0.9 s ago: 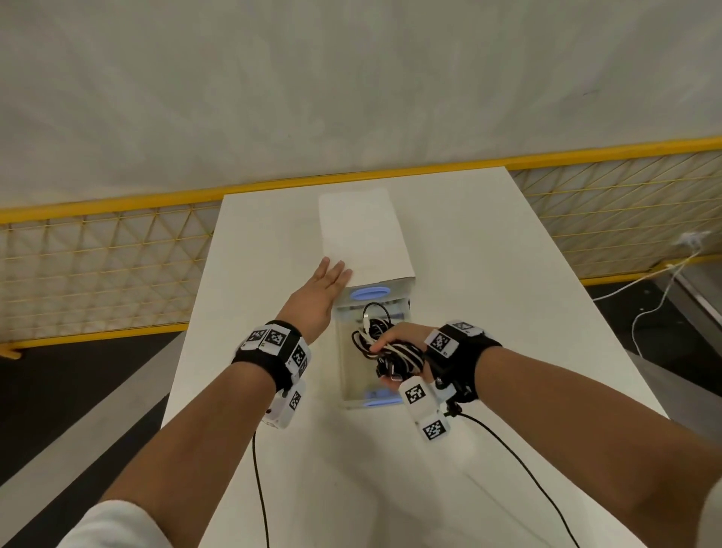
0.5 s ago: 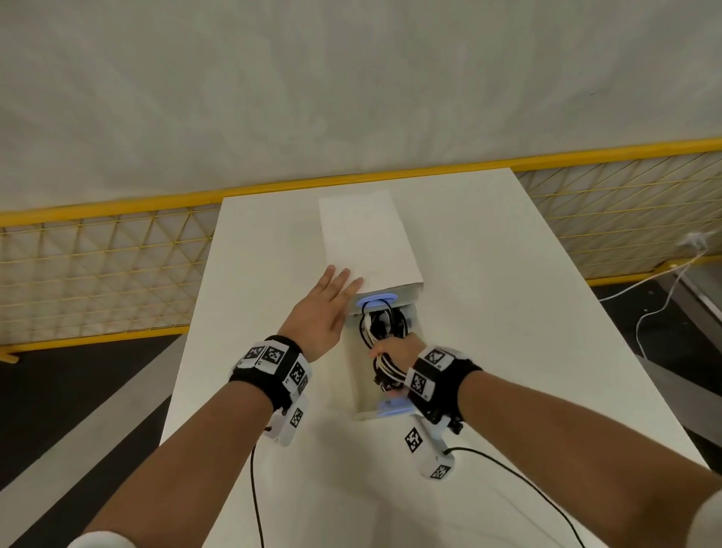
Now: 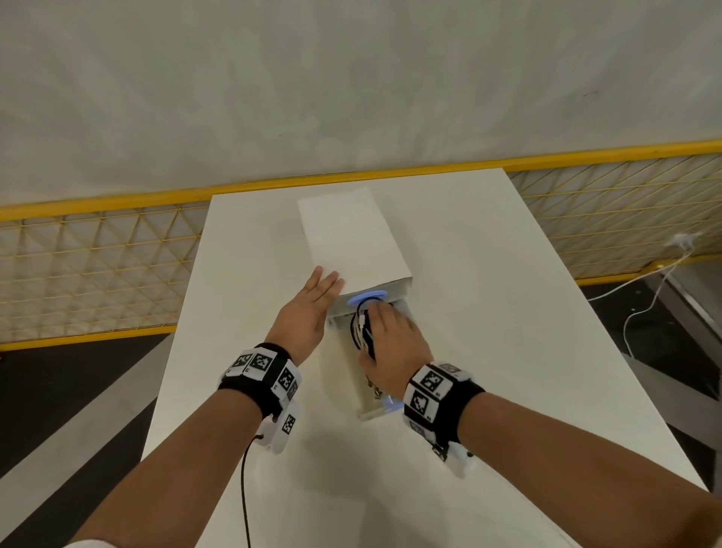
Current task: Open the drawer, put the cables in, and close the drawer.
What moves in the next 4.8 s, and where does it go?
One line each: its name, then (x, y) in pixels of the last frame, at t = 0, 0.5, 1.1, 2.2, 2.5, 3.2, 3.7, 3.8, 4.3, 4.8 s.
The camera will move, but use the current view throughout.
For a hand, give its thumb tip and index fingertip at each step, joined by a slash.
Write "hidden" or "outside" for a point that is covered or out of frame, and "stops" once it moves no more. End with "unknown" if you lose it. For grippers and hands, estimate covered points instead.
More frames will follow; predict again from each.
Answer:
bundle of black and white cables: (367, 333) (375, 321) (372, 343) (380, 329) (375, 320) (372, 331) (367, 322) (366, 323) (368, 312) hidden
clear plastic drawer with blue handle: (370, 367) (370, 367) (370, 367) (370, 367) (370, 367) (374, 355) (366, 340) (364, 340) (368, 325) (367, 319)
right hand: (357, 348)/(374, 297) (339, 365)/(363, 312) (375, 326)/(380, 311) (369, 378)/(358, 333) (347, 345)/(345, 308) (364, 399)/(357, 348) (381, 391)/(372, 357) (392, 395)/(375, 359) (396, 328)/(391, 327) (377, 318)/(367, 320)

